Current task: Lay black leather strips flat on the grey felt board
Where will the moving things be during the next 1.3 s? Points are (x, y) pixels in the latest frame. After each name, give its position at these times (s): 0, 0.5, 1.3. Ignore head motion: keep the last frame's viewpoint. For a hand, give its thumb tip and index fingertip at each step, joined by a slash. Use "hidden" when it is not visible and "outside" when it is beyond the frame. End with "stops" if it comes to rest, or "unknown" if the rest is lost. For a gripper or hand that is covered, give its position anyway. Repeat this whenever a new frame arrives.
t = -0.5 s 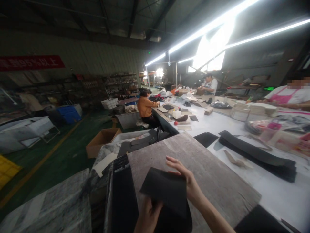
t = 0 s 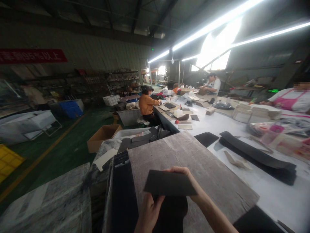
stack of black leather strips: (170, 196) (166, 194) (170, 186)
right hand: (169, 182)/(165, 172) (168, 169)/(164, 170) (172, 164)/(169, 165)

